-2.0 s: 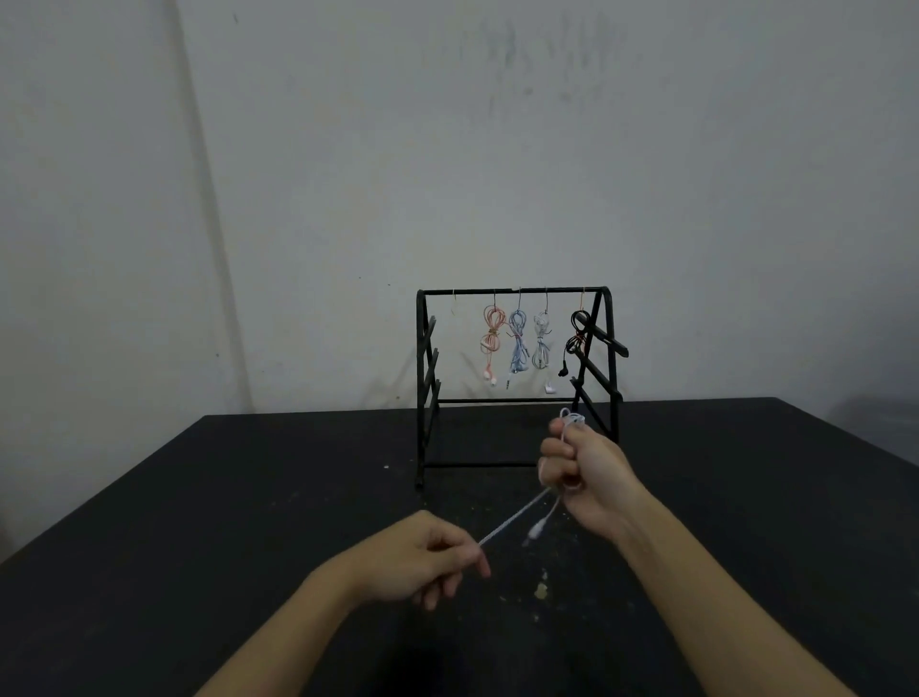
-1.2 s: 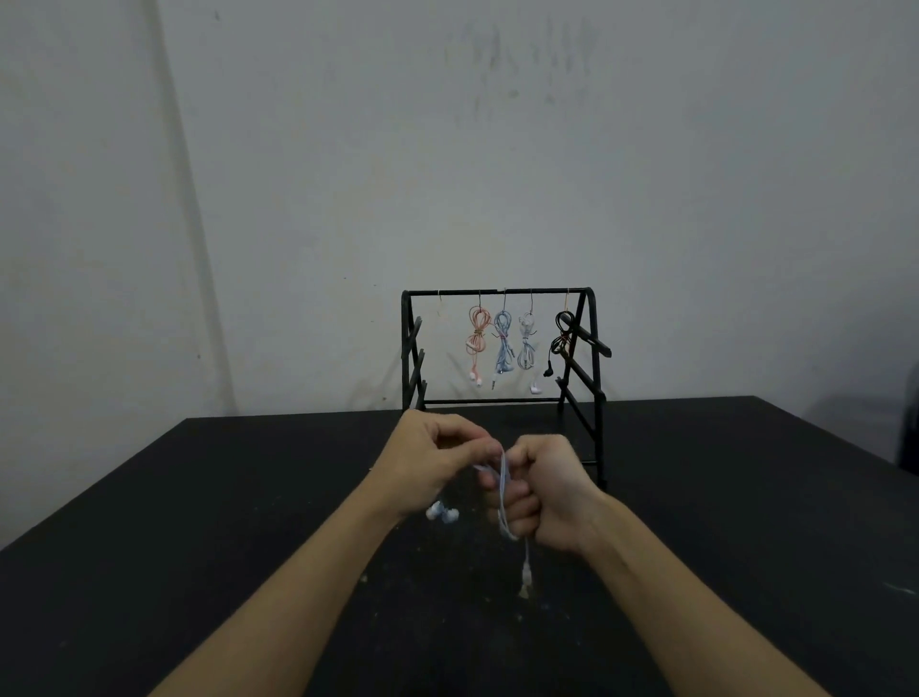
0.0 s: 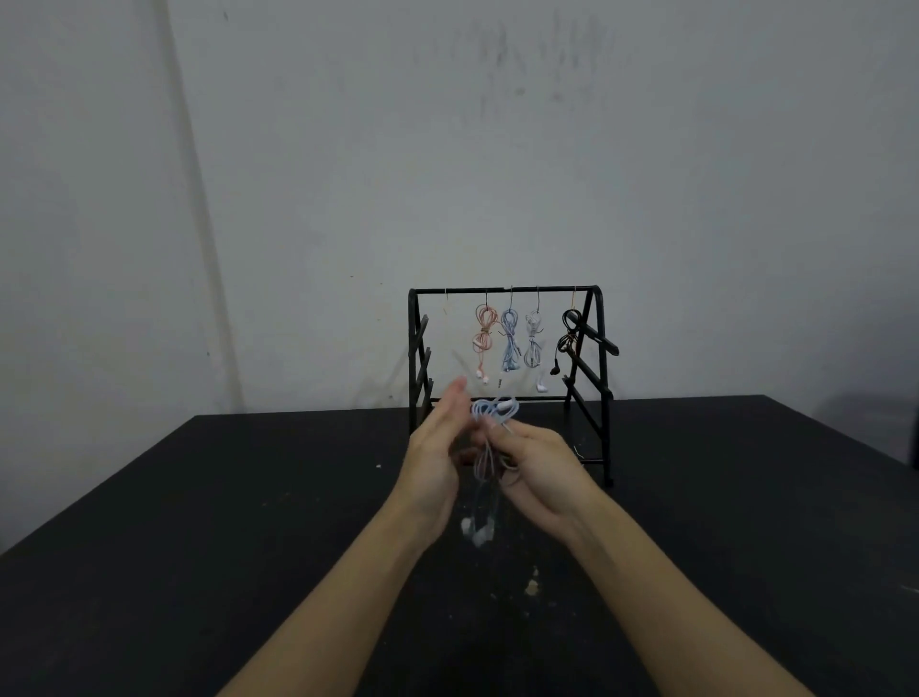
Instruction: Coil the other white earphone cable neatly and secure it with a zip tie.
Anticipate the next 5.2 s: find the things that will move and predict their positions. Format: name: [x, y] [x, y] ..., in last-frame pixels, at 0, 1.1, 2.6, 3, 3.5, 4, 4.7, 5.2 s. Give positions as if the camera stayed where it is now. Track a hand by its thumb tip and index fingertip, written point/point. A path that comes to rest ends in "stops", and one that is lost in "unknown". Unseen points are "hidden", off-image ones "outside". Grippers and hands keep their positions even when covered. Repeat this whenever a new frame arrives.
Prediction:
white earphones with cable: [491, 443] [431, 455] [439, 522] [459, 509] [490, 491] [490, 487] [488, 492] [480, 462]
yellow twist tie: [576, 460] [576, 460] [576, 460] [576, 460] [576, 460] [577, 464] [532, 475] [490, 504]
left hand: [470, 399]/[482, 376] [415, 394]/[438, 403] [451, 504]/[477, 500] [477, 484]/[497, 507] [481, 480]/[488, 505] [473, 482]/[483, 511] [473, 483]/[485, 510] [460, 449]/[468, 474]
right hand: [479, 419]/[456, 419] [442, 520]/[454, 431] [464, 502]/[446, 483] [487, 496]/[470, 484] [502, 492]/[493, 471] [574, 476]/[579, 481] [547, 481]/[551, 487] [497, 505]/[497, 513]

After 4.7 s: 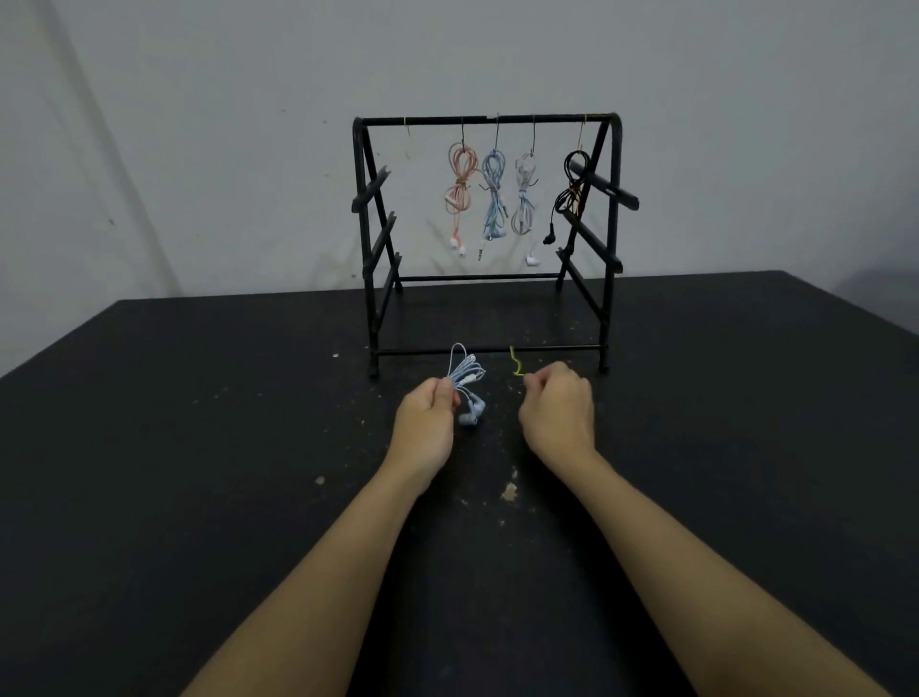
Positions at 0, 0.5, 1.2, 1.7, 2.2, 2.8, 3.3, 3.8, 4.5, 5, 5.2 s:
white earphones with cable: [462, 385] [452, 351] [467, 372] [457, 386] [446, 390] [464, 377] [494, 405] [497, 373] [494, 400] [469, 387] [472, 372]
yellow twist tie: [517, 365] [459, 406] [450, 366] [444, 394] [443, 377] [453, 374] [459, 363] [476, 356] [473, 376] [467, 356] [469, 343]
left hand: [445, 375]/[458, 406] [425, 335]/[437, 365] [449, 366]/[453, 396] [445, 376]/[458, 402] [449, 359]/[446, 396] [457, 360]/[465, 392] [469, 367]/[488, 385] [478, 360]/[488, 392] [474, 376]/[473, 392] [474, 359]/[484, 386] [470, 352]/[484, 372]
right hand: [535, 370]/[538, 377] [472, 402]/[472, 411] [476, 383]/[469, 391] [481, 371]/[476, 367] [440, 426]/[436, 337] [458, 386]/[450, 351] [454, 377]/[467, 390] [489, 333]/[470, 326] [477, 384]/[474, 383] [475, 368]/[464, 354] [484, 355]/[476, 328]

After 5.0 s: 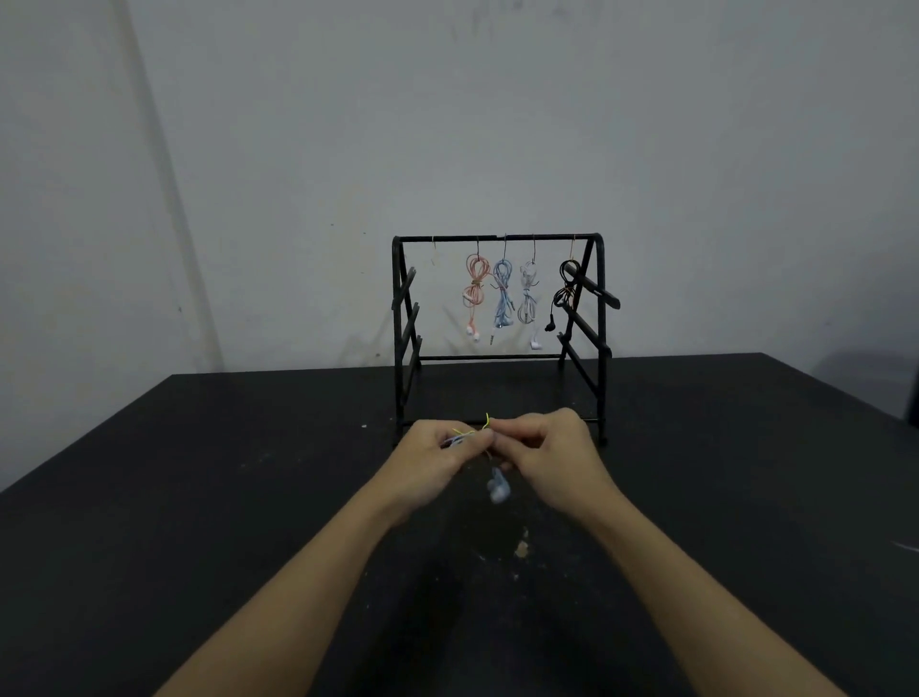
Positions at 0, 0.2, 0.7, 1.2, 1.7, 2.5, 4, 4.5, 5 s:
white earphones with cable: [485, 451] [488, 439] [489, 432] [491, 422] [489, 430] [471, 427] [460, 454] [471, 432] [489, 438]
yellow twist tie: [487, 424] [489, 414] [492, 412] [496, 409] [487, 413] [461, 408] [475, 428] [484, 416] [489, 437]
left hand: [490, 428]/[498, 451] [487, 422]/[498, 439] [479, 412]/[503, 441] [490, 421]/[505, 418] [481, 429]/[495, 408] [455, 431]/[467, 435] [470, 444]/[461, 447] [475, 448]/[480, 422] [474, 439]/[492, 424]
right hand: [491, 436]/[481, 424] [498, 425]/[491, 403] [492, 442]/[485, 412] [506, 422]/[501, 399] [489, 435]/[492, 435] [474, 437]/[483, 434] [470, 444]/[481, 477] [475, 425]/[481, 464] [482, 437]/[494, 462]

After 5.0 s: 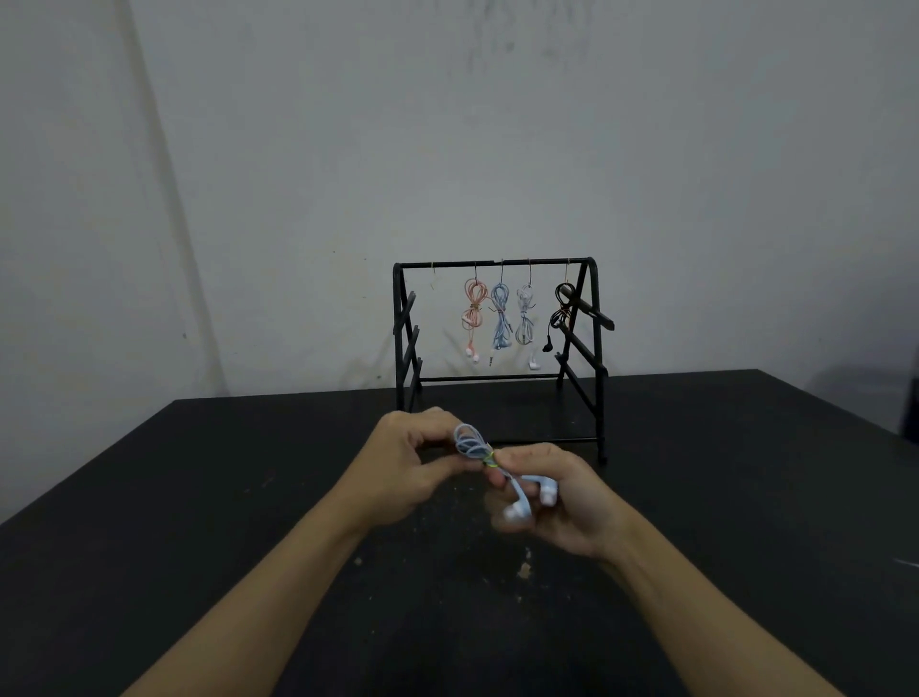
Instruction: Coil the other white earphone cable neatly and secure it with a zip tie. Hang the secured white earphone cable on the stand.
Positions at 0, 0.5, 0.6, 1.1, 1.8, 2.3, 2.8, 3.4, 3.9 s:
white earphones with cable: [490, 460] [494, 446] [491, 446] [472, 429] [467, 471] [442, 411] [441, 330] [436, 294] [441, 291]
yellow twist tie: [490, 458] [496, 445] [493, 445] [482, 449] [468, 455] [441, 401] hidden hidden hidden
left hand: [476, 461]/[493, 446] [495, 454]/[513, 445] [493, 453]/[506, 446] [481, 438]/[499, 452] [471, 420]/[486, 411] [438, 376]/[461, 376] [444, 319]/[455, 313] [434, 294]/[443, 287] [440, 292]/[451, 286]
right hand: [483, 459]/[495, 483] [494, 435]/[506, 472] [487, 436]/[502, 474] [483, 429]/[468, 447] [469, 412]/[460, 401] [449, 365]/[430, 374] [434, 287]/[433, 297] [434, 259]/[427, 266] [432, 260]/[426, 261]

